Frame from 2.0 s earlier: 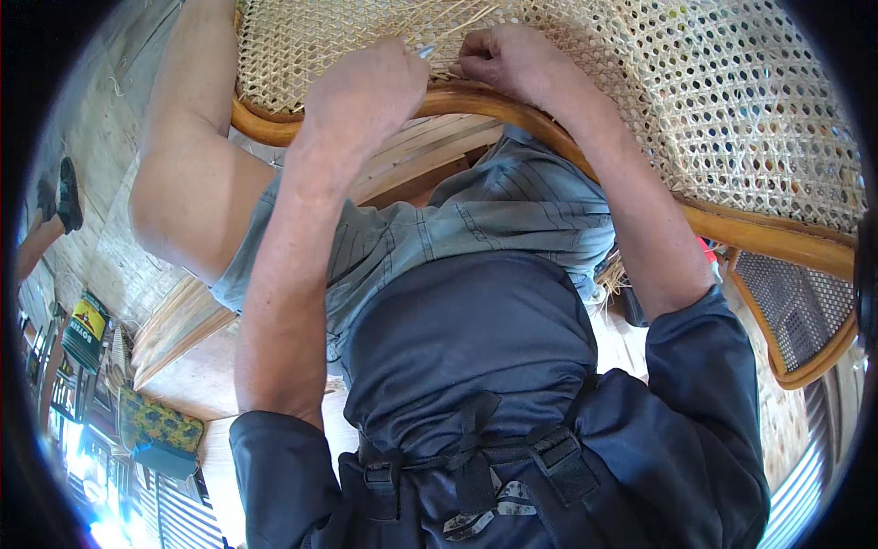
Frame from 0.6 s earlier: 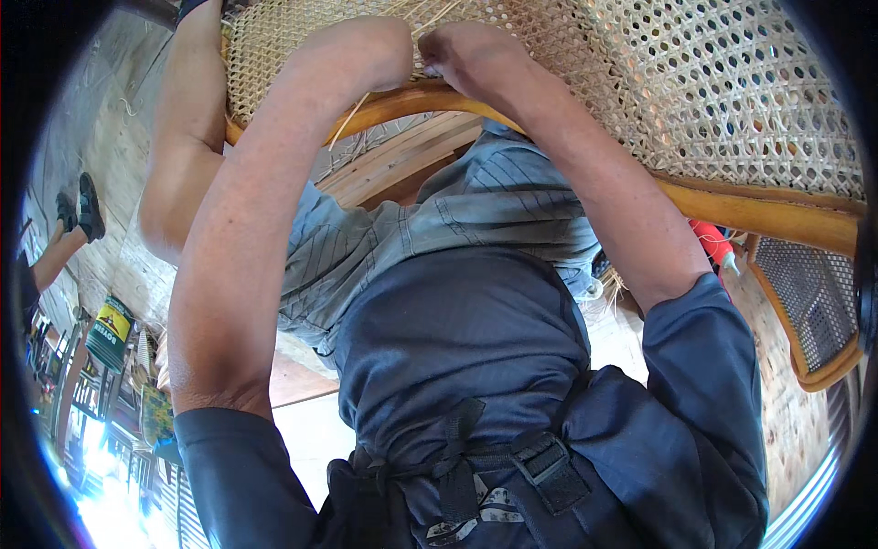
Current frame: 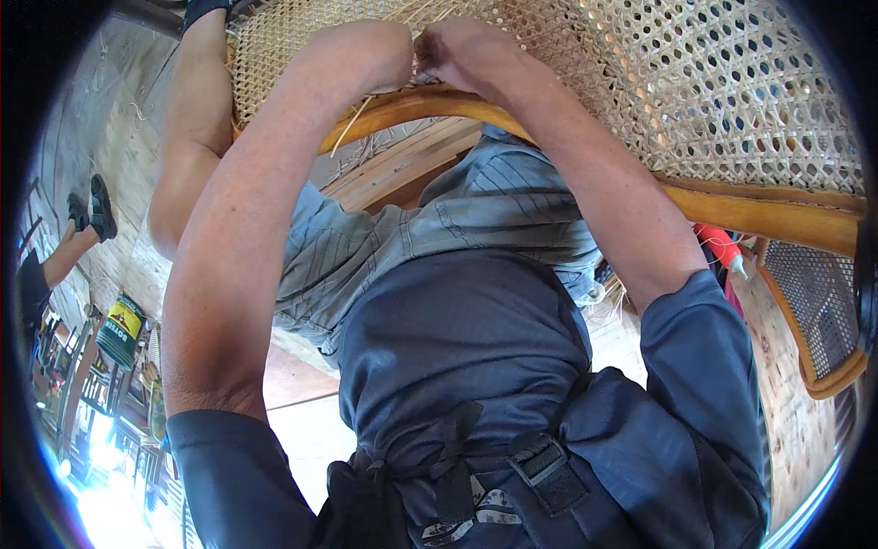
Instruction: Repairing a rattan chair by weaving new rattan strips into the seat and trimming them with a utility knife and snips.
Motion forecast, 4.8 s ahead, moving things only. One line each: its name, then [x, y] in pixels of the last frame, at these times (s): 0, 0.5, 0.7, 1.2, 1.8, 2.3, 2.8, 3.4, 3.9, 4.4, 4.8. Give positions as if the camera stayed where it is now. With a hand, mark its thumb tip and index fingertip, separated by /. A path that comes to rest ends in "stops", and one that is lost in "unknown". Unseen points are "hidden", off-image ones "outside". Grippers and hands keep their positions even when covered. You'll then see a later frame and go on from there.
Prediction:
small metal knife blade: hidden hidden hidden hidden hidden [388, 79] [401, 68] [396, 92] [404, 96] [384, 85] [405, 78]
thin rattan strip: [351, 124] [352, 122] [353, 122] [353, 123] [356, 122] hidden hidden hidden hidden hidden [364, 148]
left hand: [386, 67]/[382, 60] [376, 72]/[381, 64] [372, 75]/[372, 67] [382, 79]/[367, 87] [396, 88]/[373, 90] [394, 87]/[372, 87] [391, 84]/[378, 80] [390, 101]/[372, 100] [392, 111]/[371, 108] [378, 101]/[359, 90] [391, 89]/[383, 82]
right hand: [430, 64]/[427, 59] [429, 65]/[424, 62] [420, 69]/[423, 59] [426, 64]/[423, 55] [436, 69]/[427, 59] [444, 58]/[436, 47] [432, 70]/[427, 64] [483, 53]/[479, 39] [497, 96]/[493, 84] [486, 94]/[483, 85] [487, 91]/[487, 82]

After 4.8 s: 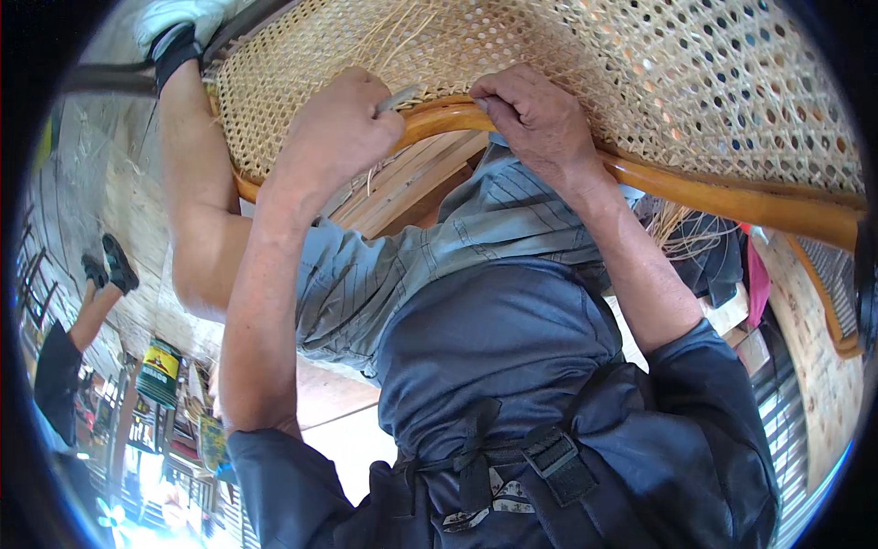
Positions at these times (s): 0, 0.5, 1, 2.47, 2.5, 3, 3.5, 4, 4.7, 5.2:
small metal knife blade: [397, 99] [389, 109] [382, 120] [412, 135] [413, 136] [409, 136] [398, 136] [372, 133] [334, 133] [457, 227]
black-handled snips: hidden hidden hidden hidden hidden [651, 246] [597, 280] [500, 199] [654, 255] hidden
thin rattan strip: [370, 178] [403, 132] [393, 195] hidden hidden hidden hidden [386, 117] [363, 146] [346, 172]
left hand: [385, 115]/[375, 107] [387, 98]/[402, 113] [393, 125]/[386, 125] [374, 145]/[384, 121] [377, 146]/[386, 122] [380, 146]/[389, 121] [381, 147]/[379, 129] [376, 138]/[369, 129] [353, 125]/[363, 137] [497, 218]/[519, 183]
right hand: [484, 100]/[482, 90] [479, 104]/[478, 94] [484, 91]/[484, 83] [597, 243]/[599, 230] [598, 238]/[598, 227] [634, 261]/[641, 249] [569, 274]/[569, 252] [417, 146]/[465, 189] [648, 239]/[638, 235] [554, 243]/[545, 211]

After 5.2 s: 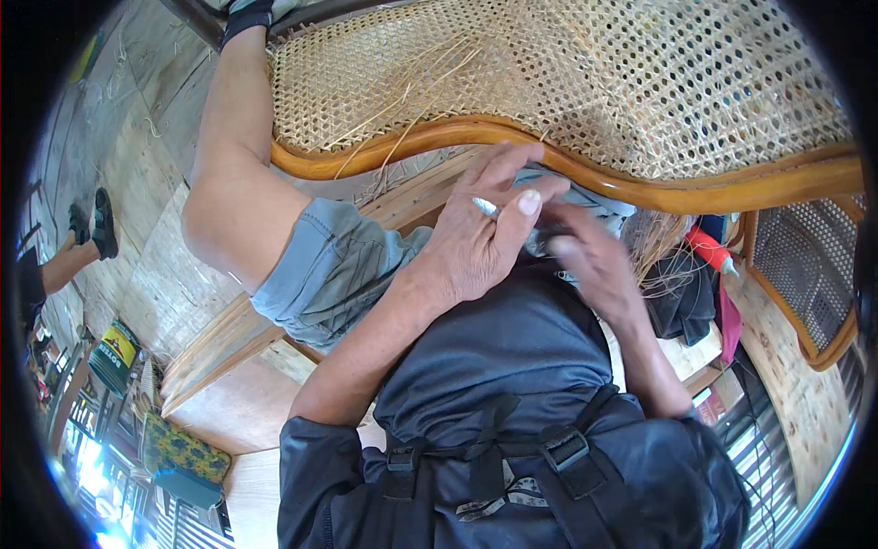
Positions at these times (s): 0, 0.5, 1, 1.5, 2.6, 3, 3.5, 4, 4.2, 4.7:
small metal knife blade: [486, 207] [466, 130] [455, 128] [456, 124] [550, 107] [481, 68] [466, 75] [475, 83] [472, 88] [468, 83]
thin rattan strip: [401, 140] [387, 161] [395, 154] [390, 171] [406, 140] [412, 128] stops
left hand: [527, 193]/[538, 181] [435, 95]/[435, 89] [432, 118]/[438, 111] [434, 114]/[439, 108] [425, 138]/[437, 119] [377, 140]/[381, 114] [358, 139]/[363, 121] [360, 135]/[364, 120] [360, 135]/[364, 120] [370, 133]/[371, 118]
right hand: [560, 242]/[552, 217] [472, 139]/[490, 162] [461, 137]/[481, 165] [464, 129]/[469, 158] [554, 119]/[535, 138] [462, 93]/[468, 87] [442, 97]/[450, 91] [446, 96]/[455, 91] [448, 102]/[453, 96] [440, 103]/[447, 96]

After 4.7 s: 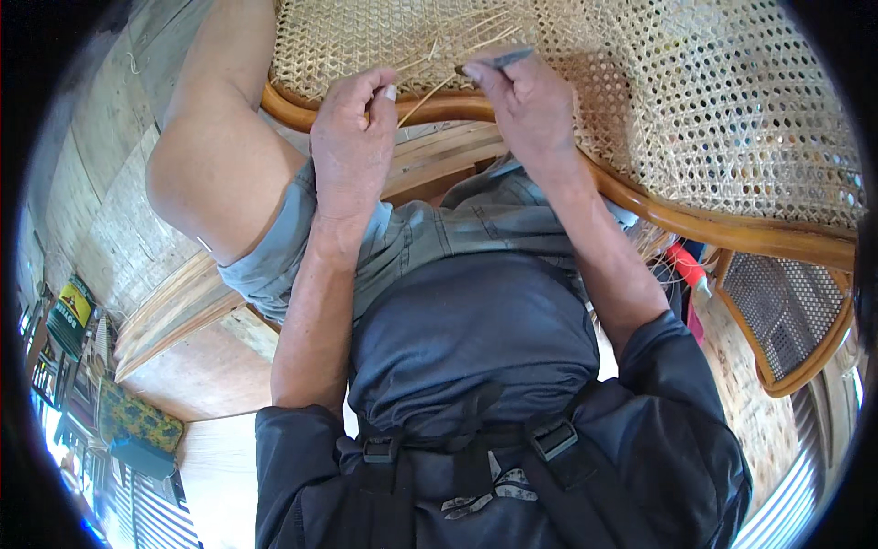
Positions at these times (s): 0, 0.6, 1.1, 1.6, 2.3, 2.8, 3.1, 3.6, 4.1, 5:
small metal knife blade: [505, 59] [510, 55] [511, 59] [360, 110] [361, 105] [368, 103] [369, 102] [377, 97] [377, 100] [386, 98]
thin rattan strip: [431, 93] [431, 93] [431, 93] [438, 87] [435, 88] [436, 86] [434, 87] [440, 84] [436, 88] [448, 79]
left hand: [385, 90]/[388, 74] [387, 89]/[388, 76] [447, 97]/[443, 82] [380, 97]/[410, 113] [384, 96]/[411, 111] [395, 99]/[417, 113] [397, 99]/[420, 109] [406, 99]/[421, 108] [411, 99]/[419, 108] [418, 99]/[426, 108]
right hand: [469, 73]/[478, 67] [468, 72]/[478, 69] [488, 89]/[481, 75] [477, 76]/[468, 66] [478, 91]/[464, 78] [482, 86]/[473, 78] [476, 74]/[477, 68] [476, 79]/[478, 68] [474, 79]/[469, 71] [479, 69]/[481, 64]

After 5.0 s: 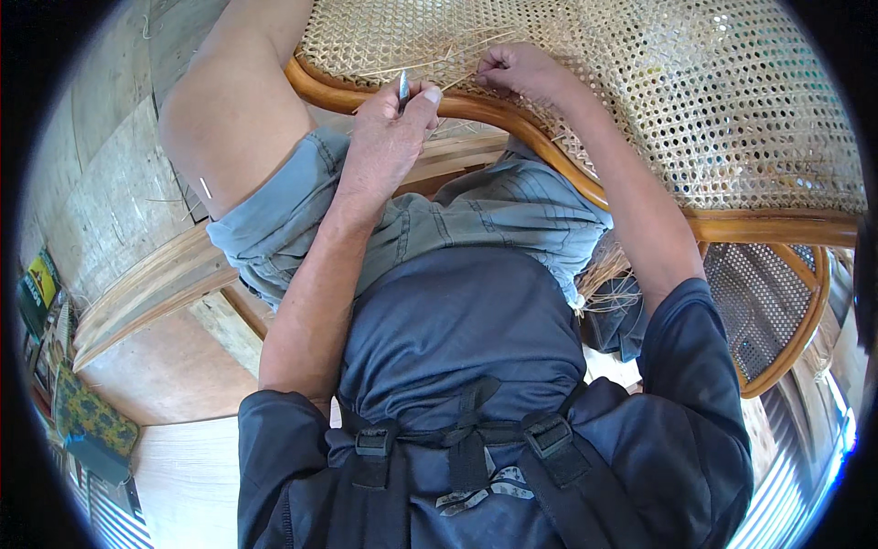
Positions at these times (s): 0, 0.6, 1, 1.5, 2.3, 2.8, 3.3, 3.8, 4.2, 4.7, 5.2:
small metal knife blade: [403, 88] [408, 109] [396, 94] [406, 117] [428, 171] [425, 117] hidden hidden hidden [435, 186] hidden
thin pointed awl: hidden hidden hidden hidden [538, 205] [616, 148] [580, 87] [544, 67] [506, 68] [543, 62] hidden
thin rattan strip: [458, 81] hidden hidden hidden [424, 93] stops
left hand: [434, 92]/[436, 103] [430, 111]/[425, 106] [420, 99]/[409, 95] [427, 77]/[412, 72] [484, 169]/[486, 174] [457, 118]/[452, 120] [457, 88]/[446, 85] [461, 75]/[445, 70] [459, 76]/[448, 70] [449, 137]/[453, 142] [458, 106]/[464, 122]
right hand: [479, 81]/[481, 77] [497, 198]/[495, 193] [633, 273]/[626, 268] [536, 289]/[532, 290] [522, 217]/[550, 185] [656, 135]/[628, 109] [627, 54]/[581, 45] [600, 16]/[552, 28] outside/[489, 26] [531, 19]/[503, 39] [533, 14]/[511, 49]

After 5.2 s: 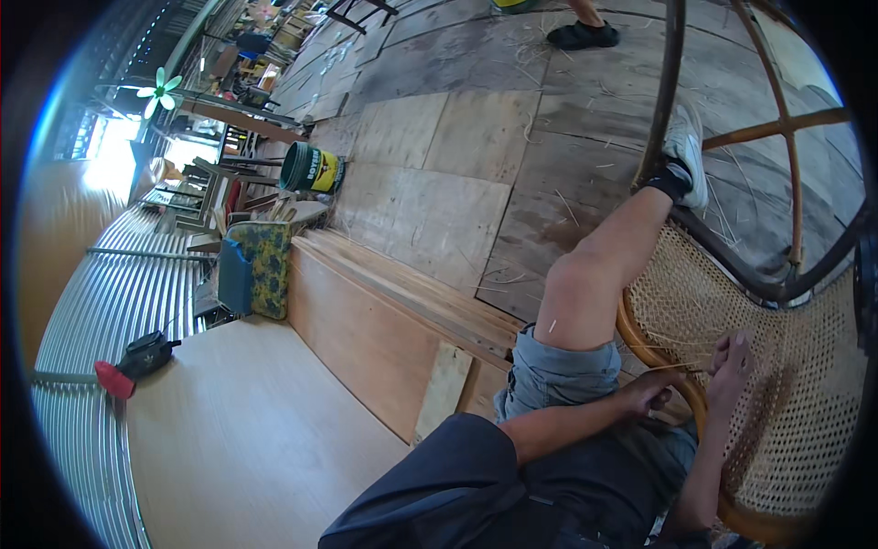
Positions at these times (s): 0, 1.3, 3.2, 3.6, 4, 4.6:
thin pointed awl: hidden hidden [676, 424] [693, 402] stops
thin rattan strip: [669, 350] [669, 350] [669, 350] [650, 354] [649, 356] [642, 356]
left hand: [681, 371]/[677, 383] [670, 378]/[666, 379] [665, 391]/[677, 390] [690, 356]/[691, 354] stops
right hand: [746, 332]/[725, 351] [741, 344]/[725, 349] [668, 458]/[675, 452] [688, 433]/[689, 433] [691, 429]/[688, 429] [692, 427]/[686, 425]

